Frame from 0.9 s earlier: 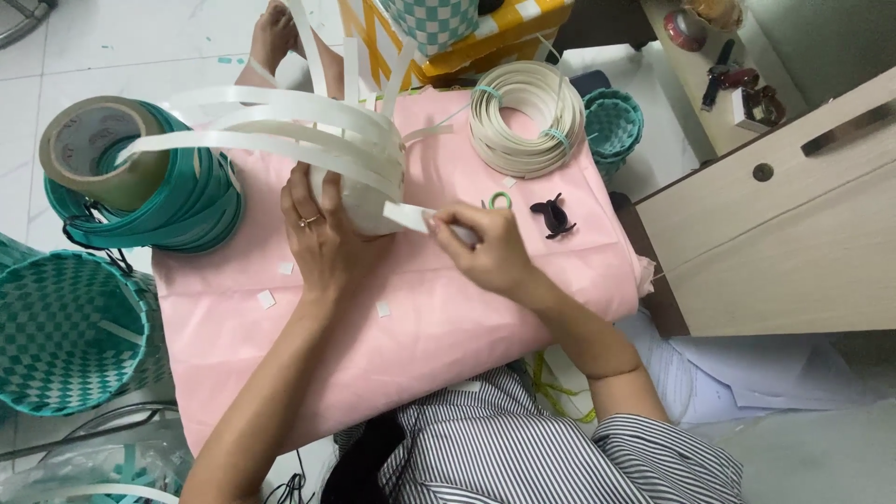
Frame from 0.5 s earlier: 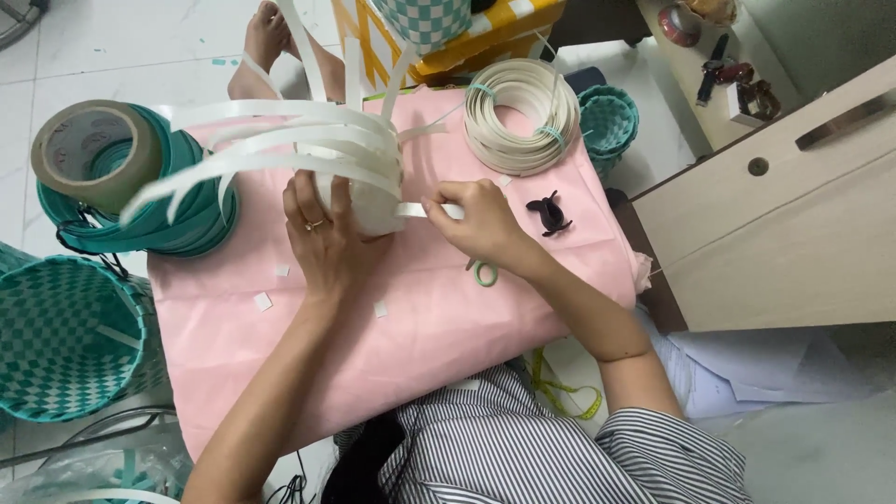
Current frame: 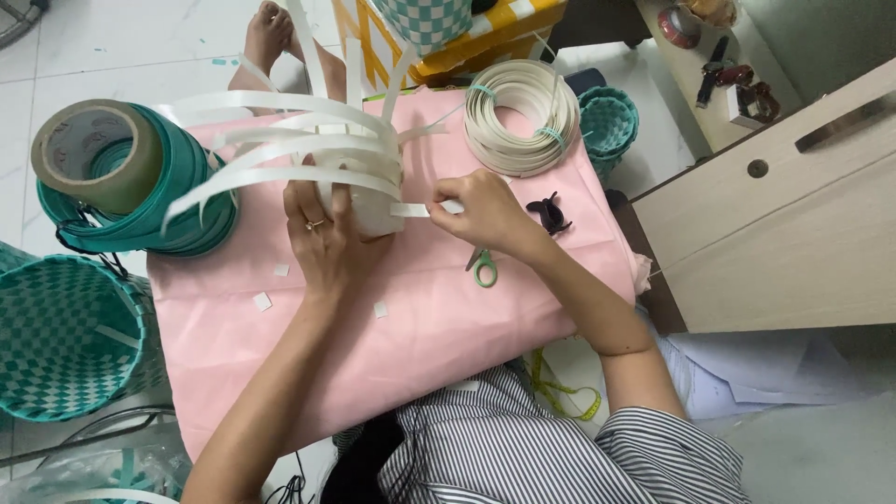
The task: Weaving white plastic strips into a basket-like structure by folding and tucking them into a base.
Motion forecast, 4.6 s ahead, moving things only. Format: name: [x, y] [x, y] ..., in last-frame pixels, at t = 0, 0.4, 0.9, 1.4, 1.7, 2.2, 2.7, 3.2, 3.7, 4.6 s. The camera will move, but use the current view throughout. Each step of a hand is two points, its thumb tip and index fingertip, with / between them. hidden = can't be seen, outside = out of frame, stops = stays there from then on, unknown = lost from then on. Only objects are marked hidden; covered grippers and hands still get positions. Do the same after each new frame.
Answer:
left hand: [385, 203]/[342, 167] [385, 203]/[345, 168] [392, 207]/[341, 169] [394, 204]/[344, 168] [388, 207]/[342, 166] [386, 203]/[330, 169] [393, 202]/[338, 167] [393, 208]/[323, 169] stops
right hand: [432, 211]/[440, 212] [430, 206]/[437, 208] [431, 202]/[439, 209] [418, 207]/[423, 204] [414, 209]/[428, 216] [405, 210]/[419, 226] [400, 203]/[418, 218] [405, 208]/[408, 217] [401, 211]/[397, 223] [390, 209]/[394, 222]

